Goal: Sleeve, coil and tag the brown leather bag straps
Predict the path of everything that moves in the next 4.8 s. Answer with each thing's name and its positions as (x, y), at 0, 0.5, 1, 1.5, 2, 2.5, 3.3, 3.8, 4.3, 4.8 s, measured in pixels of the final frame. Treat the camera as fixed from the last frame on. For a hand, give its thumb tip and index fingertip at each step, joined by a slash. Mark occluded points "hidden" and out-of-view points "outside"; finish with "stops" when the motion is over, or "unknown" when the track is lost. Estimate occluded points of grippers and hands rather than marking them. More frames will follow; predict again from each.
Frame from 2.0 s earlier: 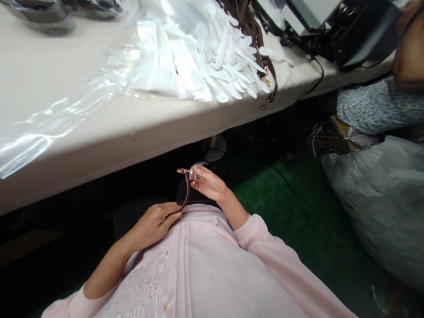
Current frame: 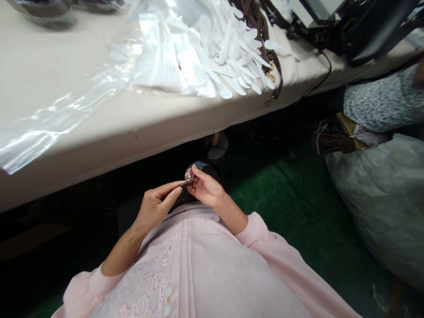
brown leather strap: (184, 185) (183, 180) (185, 175) (178, 180) (194, 175) (196, 174) (195, 173) (198, 171) (195, 171) (194, 175)
clear plastic sleeve: (193, 170) (196, 166) (193, 165) (203, 163) (214, 156) (205, 162) (203, 165) (205, 161) (202, 164) (200, 166)
left hand: (182, 189)/(185, 182) (181, 186)/(183, 181) (187, 178)/(181, 182) (162, 169)/(170, 167) (181, 183)/(183, 187) (196, 178)/(194, 181) (198, 178)/(193, 167) (201, 174)/(195, 174) (196, 175)/(194, 170) (195, 176)/(193, 173)
right hand: (192, 165)/(190, 170) (196, 165)/(193, 168) (186, 173)/(184, 175) (199, 166)/(198, 166) (215, 157)/(213, 159) (201, 168)/(198, 170) (197, 172)/(195, 173) (201, 168)/(198, 168) (197, 173)/(191, 179) (200, 178)/(196, 178)

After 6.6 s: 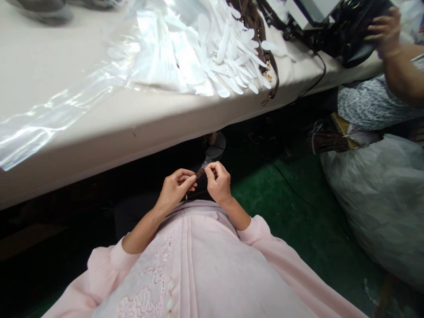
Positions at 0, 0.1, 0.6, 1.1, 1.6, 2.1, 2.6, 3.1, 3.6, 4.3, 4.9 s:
brown leather strap: (199, 174) (200, 175) (199, 171) (206, 176) (216, 175) (210, 169) (207, 168) (204, 171) (204, 171) (204, 172) (213, 171)
clear plastic sleeve: (206, 163) (206, 164) (205, 163) (212, 166) (218, 163) (213, 161) (212, 161) (209, 165) (208, 165) (207, 167) (217, 166)
left hand: (197, 177)/(194, 176) (198, 178)/(196, 180) (196, 177)/(195, 178) (206, 184)/(204, 186) (213, 181)/(217, 180) (208, 177)/(204, 164) (201, 179)/(203, 177) (202, 176)/(202, 170) (201, 179)/(201, 174) (202, 180)/(202, 175) (208, 180)/(198, 181)
right hand: (207, 168)/(206, 173) (206, 169)/(206, 175) (200, 178)/(199, 182) (215, 169)/(214, 174) (224, 165)/(222, 169) (211, 177)/(210, 182) (208, 173)/(207, 178) (206, 177)/(204, 181) (204, 179)/(203, 184) (213, 171)/(209, 168) (207, 177)/(201, 175)

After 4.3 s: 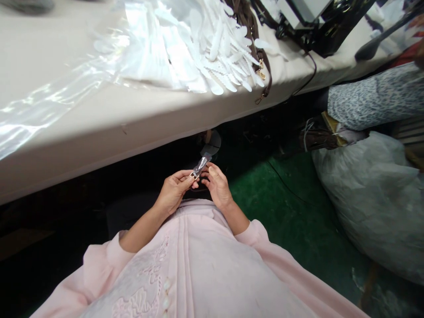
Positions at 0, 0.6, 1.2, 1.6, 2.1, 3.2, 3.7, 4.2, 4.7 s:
brown leather strap: (198, 170) (207, 169) (202, 167) (201, 167) (201, 169) (200, 172) (200, 174) (201, 174) (229, 165)
clear plastic sleeve: (201, 165) (211, 164) (207, 165) (205, 164) (204, 164) (202, 167) (203, 169) (205, 169) (224, 159)
left hand: (197, 178)/(196, 173) (203, 178)/(193, 180) (196, 172)/(196, 165) (197, 172)/(197, 168) (201, 174)/(197, 169) (200, 175)/(196, 172) (197, 178)/(198, 172) (203, 174)/(199, 170) (225, 180)/(224, 183)
right hand: (208, 169)/(204, 166) (201, 175)/(196, 174) (203, 174)/(201, 169) (200, 174)/(203, 172) (204, 173)/(203, 174) (202, 177)/(203, 176) (204, 180)/(203, 182) (205, 179)/(203, 182) (246, 151)/(244, 154)

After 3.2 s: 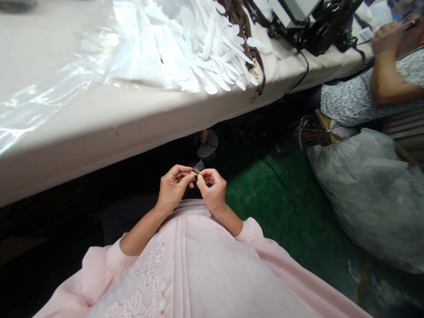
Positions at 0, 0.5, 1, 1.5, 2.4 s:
brown leather strap: (196, 171) (196, 174) (198, 174) (225, 164) (227, 150)
clear plastic sleeve: (199, 167) (200, 168) (202, 169) (220, 158) (232, 153)
left hand: (196, 175)/(192, 172) (194, 178)/(195, 172) (199, 173)/(195, 170) (221, 179)/(221, 182) (219, 157)/(213, 160)
right hand: (199, 177)/(200, 176) (201, 179)/(200, 182) (201, 179)/(200, 182) (242, 150)/(240, 152) (252, 139)/(249, 142)

